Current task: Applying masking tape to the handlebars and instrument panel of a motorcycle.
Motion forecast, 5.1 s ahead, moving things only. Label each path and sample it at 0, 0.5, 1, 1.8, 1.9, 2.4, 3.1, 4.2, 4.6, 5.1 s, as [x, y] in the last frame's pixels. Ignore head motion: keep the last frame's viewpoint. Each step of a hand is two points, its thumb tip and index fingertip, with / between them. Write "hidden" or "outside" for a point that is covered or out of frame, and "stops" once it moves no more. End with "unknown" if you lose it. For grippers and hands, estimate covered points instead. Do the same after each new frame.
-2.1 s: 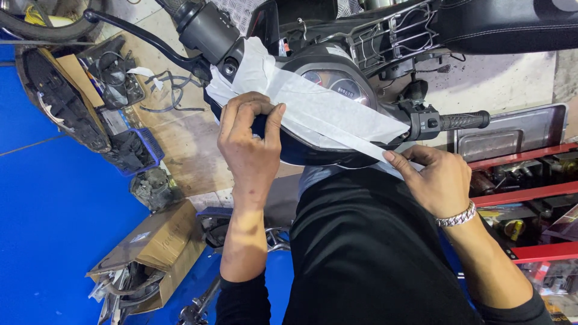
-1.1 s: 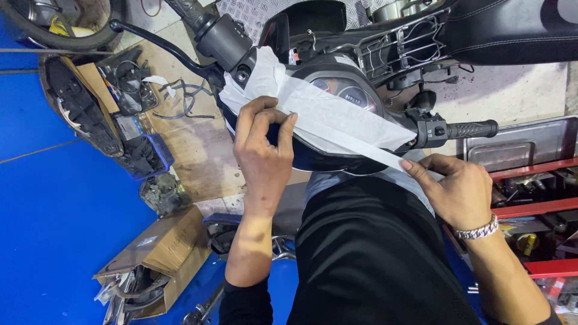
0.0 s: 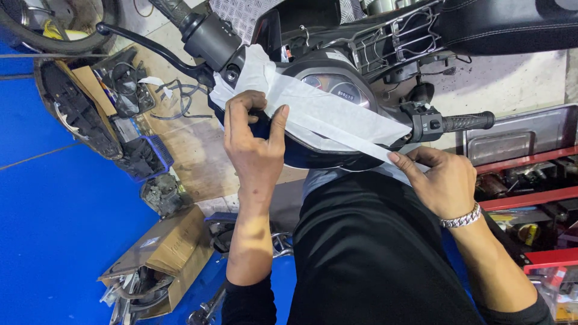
white masking tape roll: hidden hidden hidden hidden hidden [456, 186] [416, 162] stops
long strip of masking tape: [340, 135] [337, 132] [349, 141] [367, 138] [370, 137] [364, 162] [334, 138] stops
left hand: [286, 110]/[265, 101] [287, 110]/[265, 103] [340, 134]/[344, 85] [307, 122]/[310, 106] [324, 139]/[310, 113] [307, 153]/[301, 144] [282, 114]/[265, 105] [279, 117]/[252, 110] stops
right hand: [394, 156]/[411, 164] [388, 151]/[411, 157] [390, 151]/[402, 158] [433, 169]/[444, 172] [433, 171]/[445, 172] [425, 179]/[435, 182] [389, 158]/[405, 167] stops

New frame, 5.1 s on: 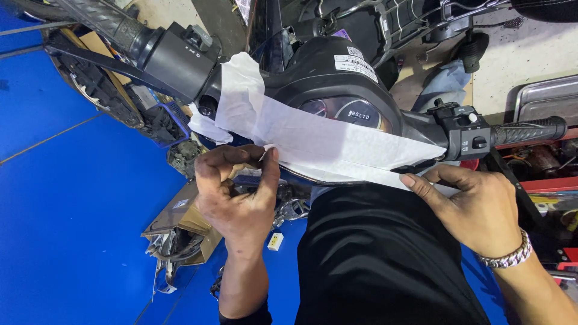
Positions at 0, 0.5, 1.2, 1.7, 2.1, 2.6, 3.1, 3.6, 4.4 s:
long strip of masking tape: [340, 168] [345, 167] [338, 182] [347, 237] [340, 280] outside outside outside outside
left hand: [274, 155]/[238, 158] [274, 155]/[242, 156] [277, 150]/[234, 140] [345, 167]/[284, 147] [303, 157]/[255, 140] [254, 144]/[246, 133] [249, 171]/[236, 141] [251, 164]/[241, 155] [319, 166]/[314, 158]
right hand: [410, 180]/[431, 189] [408, 180]/[429, 187] [406, 177]/[432, 180] [406, 183]/[432, 184] [409, 183]/[432, 184] [408, 182]/[436, 180] [406, 181]/[434, 178] [405, 182]/[432, 178] [410, 183]/[419, 180]

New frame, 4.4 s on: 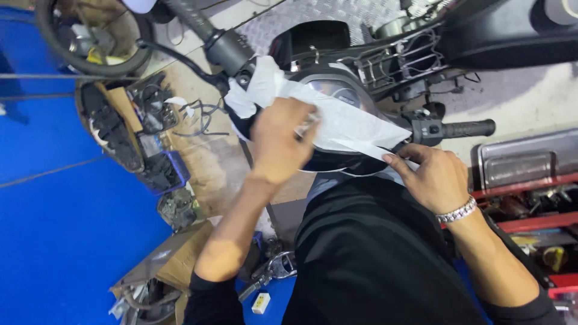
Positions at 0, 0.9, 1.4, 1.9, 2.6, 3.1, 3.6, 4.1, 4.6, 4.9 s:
white masking tape roll: hidden [427, 167] [478, 186] [465, 181] [464, 183] [460, 181] [441, 183] [417, 184] [437, 220] [462, 221]
long strip of masking tape: [340, 139] [309, 128] [320, 134] [332, 141] stops
left hand: [320, 123]/[317, 111] [367, 140]/[377, 106] [360, 147]/[378, 106] [364, 148]/[385, 116] [358, 145]/[383, 117] [383, 142]/[382, 108] [422, 199]/[425, 158] [394, 198]/[391, 194] [462, 236]/[456, 235] [477, 242]/[471, 242]
right hand: [390, 158]/[398, 162] [391, 168]/[392, 169] [457, 175]/[467, 180] [446, 176]/[457, 180] [446, 177]/[454, 181] [442, 173]/[450, 178] [428, 196]/[429, 191] [413, 197]/[407, 168] [400, 135]/[402, 127] [398, 127]/[402, 119]

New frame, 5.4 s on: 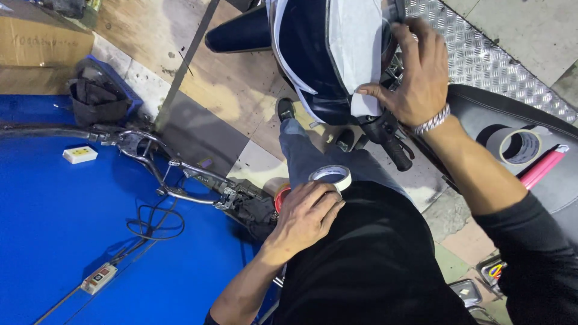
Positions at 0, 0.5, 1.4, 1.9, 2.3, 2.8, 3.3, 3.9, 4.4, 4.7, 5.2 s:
white masking tape roll: [331, 179] [329, 175] [320, 184] [314, 183] [323, 182] [309, 176] [303, 173] [327, 175] [341, 175] [351, 181] [337, 187]
left hand: [341, 202]/[338, 199] [335, 195]/[331, 192] [332, 205]/[327, 202] [323, 203]/[319, 202] [320, 199]/[316, 198] [318, 195]/[313, 193] [314, 194]/[311, 190] [328, 193]/[324, 190] [336, 191]/[331, 194] [352, 194]/[345, 195] [330, 181]/[333, 177]
right hand: [349, 85]/[396, 24] [343, 97]/[371, 30] [352, 94]/[417, 16] [363, 118]/[389, 45] [359, 109]/[403, 39] [357, 111]/[400, 43] [359, 109]/[397, 47] [369, 94]/[397, 50] [373, 82]/[384, 74] [354, 190]/[345, 161] [340, 183]/[335, 176]

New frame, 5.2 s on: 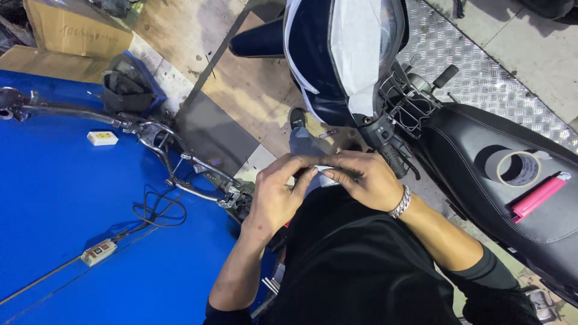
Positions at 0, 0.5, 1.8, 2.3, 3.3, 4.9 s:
white masking tape roll: [323, 175] [328, 169] [352, 151] [331, 147] [397, 143] hidden
left hand: [316, 168]/[320, 163] [328, 166]/[322, 163] [342, 132]/[349, 118] [333, 132]/[336, 123] [365, 107]/[364, 100] [360, 87]/[365, 79]
right hand: [328, 174]/[324, 167] [328, 171]/[331, 169] [334, 144]/[338, 144] [330, 145]/[334, 134] [366, 119]/[368, 121] [346, 120]/[357, 113]

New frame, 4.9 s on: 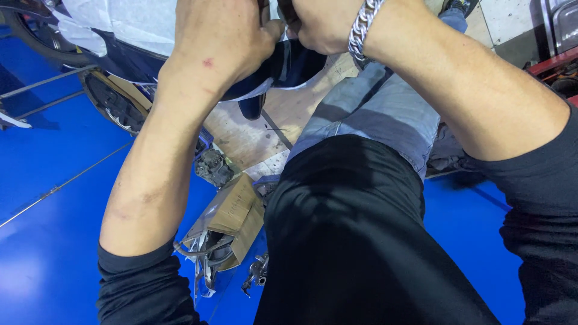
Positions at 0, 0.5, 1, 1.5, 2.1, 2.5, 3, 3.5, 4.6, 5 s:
white masking tape roll: hidden hidden hidden hidden outside outside outside hidden [294, 99] outside

